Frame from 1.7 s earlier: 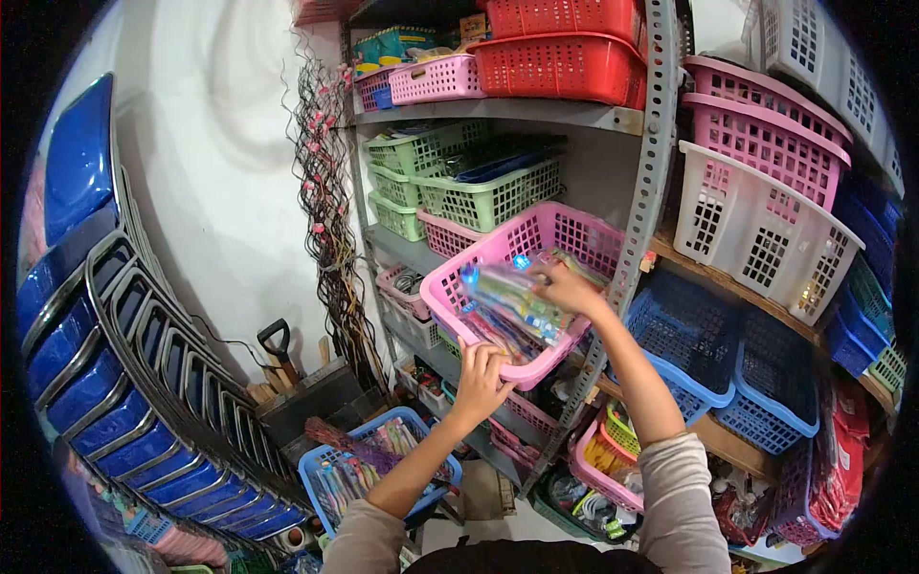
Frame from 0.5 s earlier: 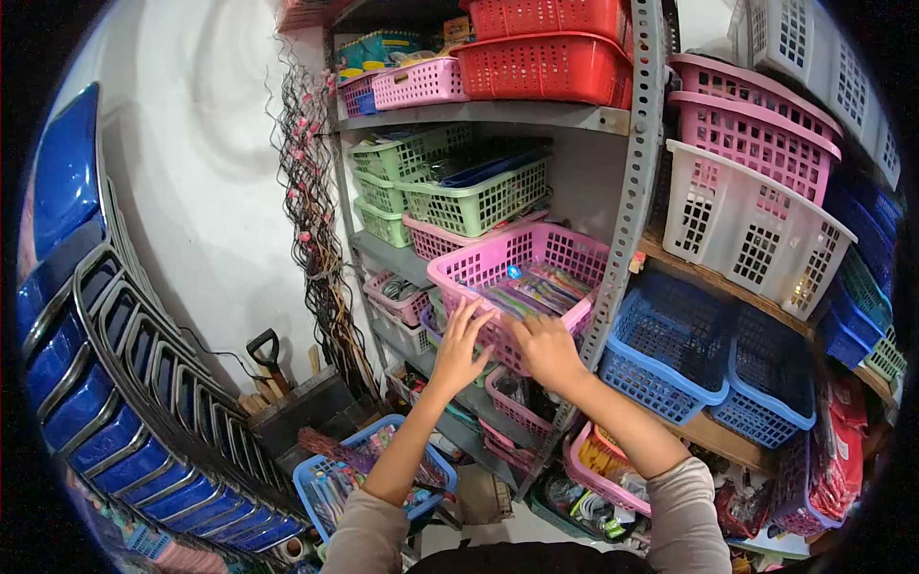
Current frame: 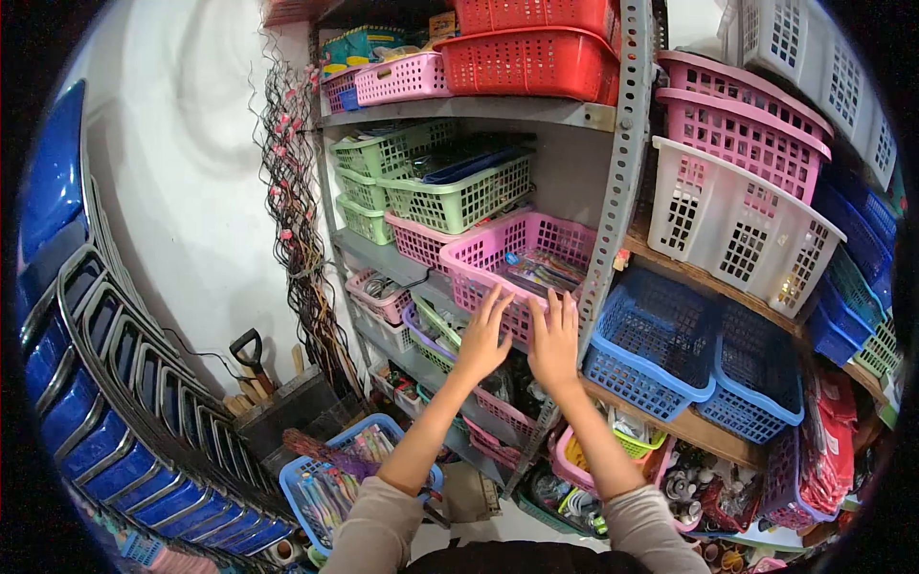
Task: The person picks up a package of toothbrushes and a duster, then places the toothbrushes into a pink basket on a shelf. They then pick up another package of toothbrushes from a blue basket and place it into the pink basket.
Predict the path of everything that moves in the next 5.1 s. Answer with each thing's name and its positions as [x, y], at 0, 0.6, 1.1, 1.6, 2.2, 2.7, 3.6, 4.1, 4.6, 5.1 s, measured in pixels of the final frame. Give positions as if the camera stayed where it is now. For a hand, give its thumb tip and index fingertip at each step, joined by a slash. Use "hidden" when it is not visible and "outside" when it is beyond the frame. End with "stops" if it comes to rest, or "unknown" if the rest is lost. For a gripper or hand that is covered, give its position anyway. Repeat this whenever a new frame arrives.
brown and purple duster: [330, 455] [329, 451] [326, 455] [327, 456] [331, 444] [318, 493] [313, 478] [315, 483] [314, 492] [286, 380]
toothbrush pack with blue and yellow tab: hidden [339, 497] [339, 497] [341, 497] [275, 469] [238, 448] [249, 438] [244, 441] [248, 448] [275, 462]
left hand: [511, 334]/[511, 296] [402, 476]/[394, 460] [360, 517]/[339, 509] [370, 509]/[347, 504] [290, 506]/[284, 491] [250, 501]/[264, 487] [260, 505]/[268, 489] [256, 505]/[263, 487] [257, 510]/[266, 494] [285, 504]/[266, 475]
right hand: [540, 332]/[534, 300] [414, 471]/[410, 454] [410, 489]/[402, 477] [410, 489]/[404, 478] [408, 467]/[414, 461] [426, 433]/[424, 424] [420, 417]/[424, 405] [420, 414]/[424, 403] [420, 424]/[421, 409] [414, 390]/[426, 386]

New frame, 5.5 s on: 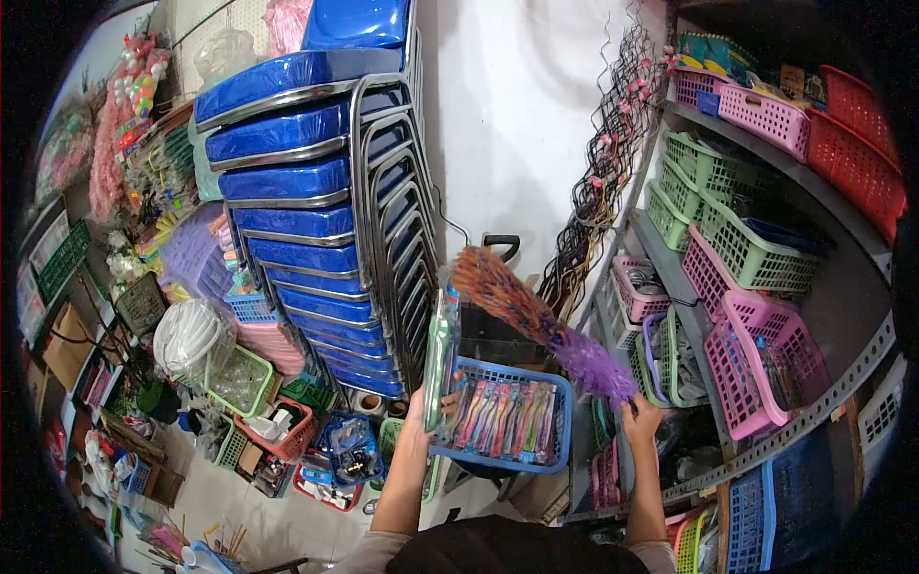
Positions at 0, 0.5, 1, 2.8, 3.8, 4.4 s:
brown and purple duster: [546, 327] [506, 364] [514, 349] [457, 432] [505, 419] [499, 393]
toothbrush pack with blue and yellow tab: [441, 353] [440, 358] [441, 363] [407, 387] [472, 394] [628, 398]
left hand: [430, 372]/[451, 367] [415, 368]/[453, 351] [412, 358]/[452, 352] [381, 391]/[397, 385] [452, 395]/[472, 401] [615, 402]/[636, 397]
right hand: [621, 403]/[634, 407] [601, 417]/[615, 414] [598, 415]/[612, 413] [552, 450]/[562, 442] [522, 450]/[540, 441] [617, 452]/[649, 430]

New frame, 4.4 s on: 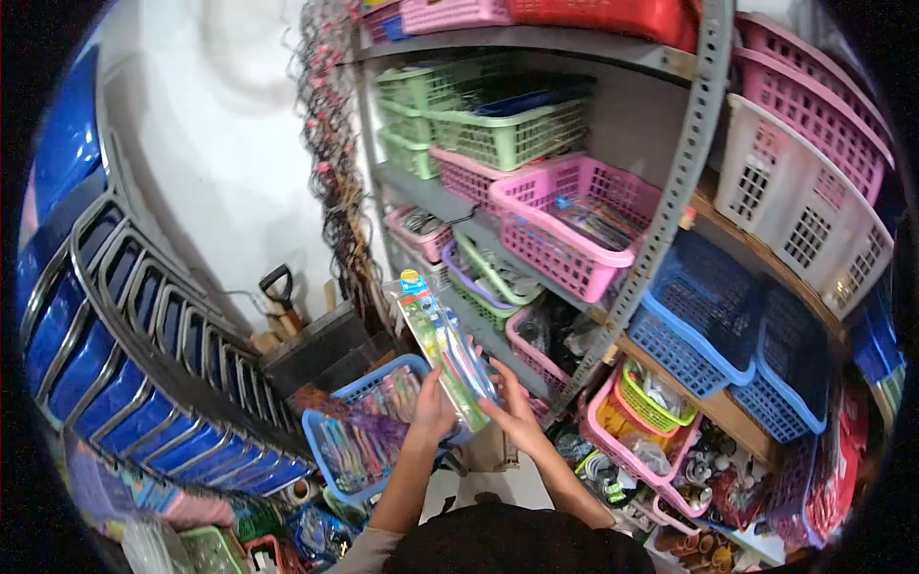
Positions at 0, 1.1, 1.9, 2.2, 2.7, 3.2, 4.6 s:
pink plastic basket: [574, 222] [558, 234] [535, 246] [534, 245] [535, 247] [536, 241] [580, 223]
toothbrush pack with blue and yellow tab: [447, 352] [621, 311] [533, 260] [527, 267] [524, 268] [529, 254] hidden
left hand: [439, 364]/[460, 341] [570, 304]/[560, 270] [510, 352]/[499, 326] [511, 351]/[498, 327] [508, 355]/[497, 332] [516, 333]/[507, 298] [431, 407]/[421, 385]
right hand: [477, 403]/[494, 361] [613, 390]/[636, 354] [548, 277]/[548, 248] [546, 304]/[533, 274] [552, 294]/[536, 275] [507, 295]/[516, 279] [440, 404]/[435, 383]

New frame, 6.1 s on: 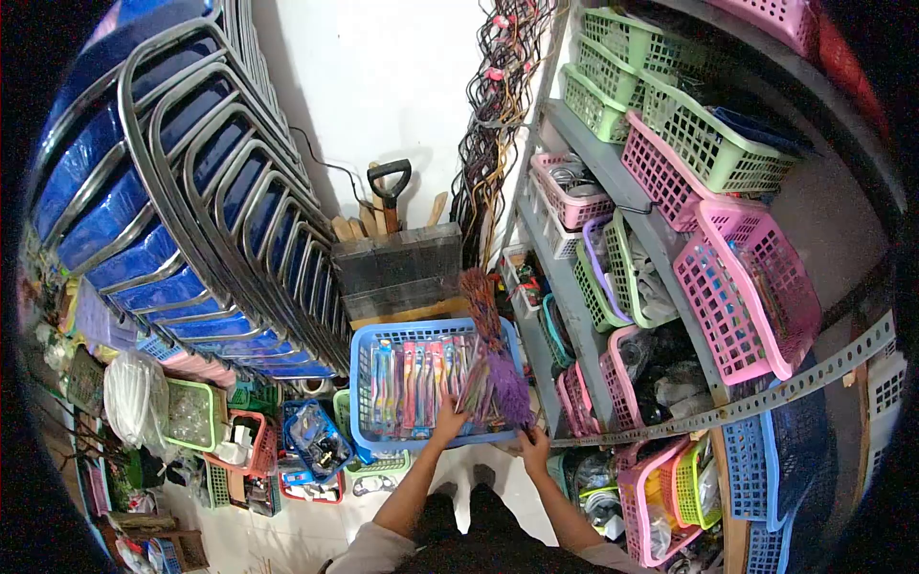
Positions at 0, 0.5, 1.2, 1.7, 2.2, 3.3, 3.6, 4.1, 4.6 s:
brown and purple duster: [495, 350] [452, 401] [384, 485] [373, 483] [365, 477] [365, 441] [382, 365] [336, 494] [341, 483]
toothbrush pack with pink end: [468, 382] [403, 396] [348, 371] [312, 373] [298, 365] [304, 406] [292, 405] [277, 427] [299, 434]
left hand: [471, 412]/[455, 398] [405, 427]/[404, 409] [353, 448]/[351, 416] [330, 457]/[319, 410] [321, 454]/[303, 409] [320, 463]/[302, 423] [295, 444]/[294, 411] [273, 430]/[305, 420] [270, 430]/[300, 420]
right hand: [519, 430]/[524, 432] [520, 462]/[530, 457] [527, 474]/[542, 463] [535, 449]/[546, 435] [530, 440]/[537, 427] [522, 429]/[532, 418] [517, 421]/[533, 415] [484, 457]/[502, 447] [489, 453]/[503, 442]

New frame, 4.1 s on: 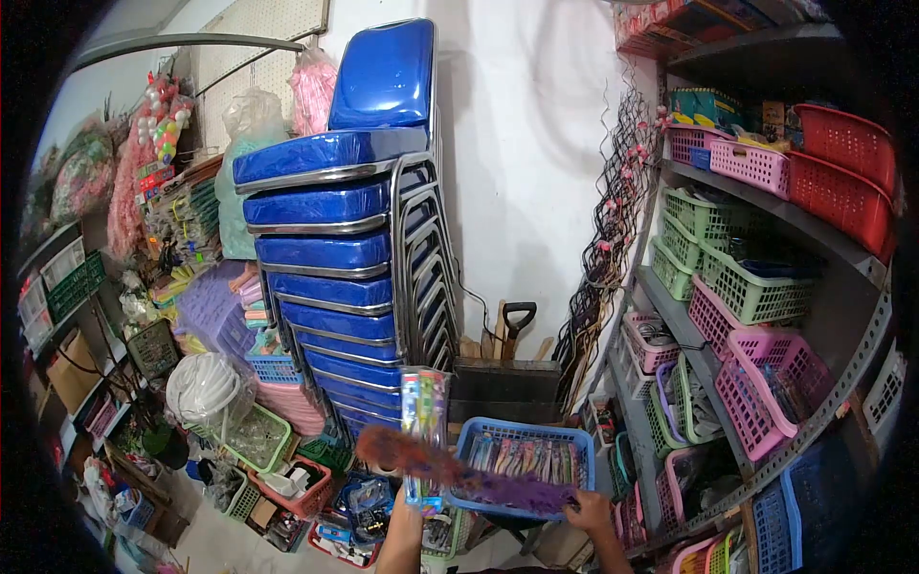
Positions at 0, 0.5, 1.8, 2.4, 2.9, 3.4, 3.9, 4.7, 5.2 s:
brown and purple duster: [468, 476] [475, 470] [473, 479] [514, 438] [517, 449] [604, 410] stops
toothbrush pack with pink end: [424, 436] [436, 447] [450, 450] [465, 459] [463, 460] [476, 449] [586, 410] [787, 398] [795, 382]
left hand: [418, 438]/[449, 437] [414, 438]/[443, 438] [431, 437]/[472, 437] [448, 449]/[479, 448] [446, 448]/[479, 449] [457, 438]/[490, 439] [570, 416]/[601, 415] [750, 426]/[769, 390] [738, 429]/[754, 396]
right hand: [560, 504]/[574, 500] [565, 502]/[576, 497] [567, 502]/[578, 500] [544, 483]/[553, 491] [543, 497]/[557, 496] [492, 465]/[508, 436] [571, 468]/[605, 426] [758, 451]/[791, 424] [776, 430]/[803, 406]

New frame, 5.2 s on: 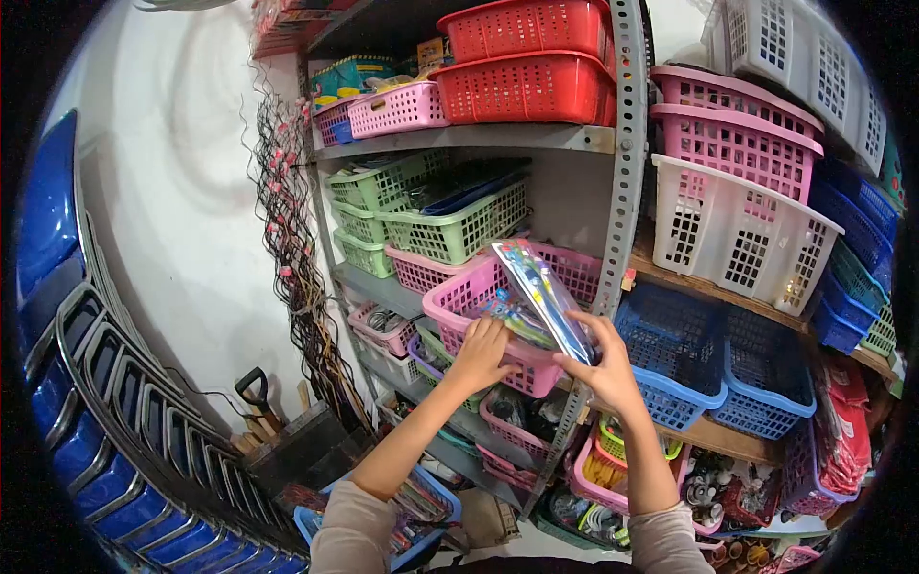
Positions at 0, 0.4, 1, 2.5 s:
pink plastic basket: [514, 313] [491, 335] [485, 342] [527, 302]
toothbrush pack with pink end: [546, 301] [491, 298] [504, 338] [540, 304]
left hand: [516, 368]/[510, 332] [469, 422]/[463, 398] [452, 431]/[449, 412] [513, 365]/[521, 336]
right hand: [558, 360]/[574, 316] [515, 336]/[516, 298] [528, 362]/[518, 335] [508, 394]/[516, 361]

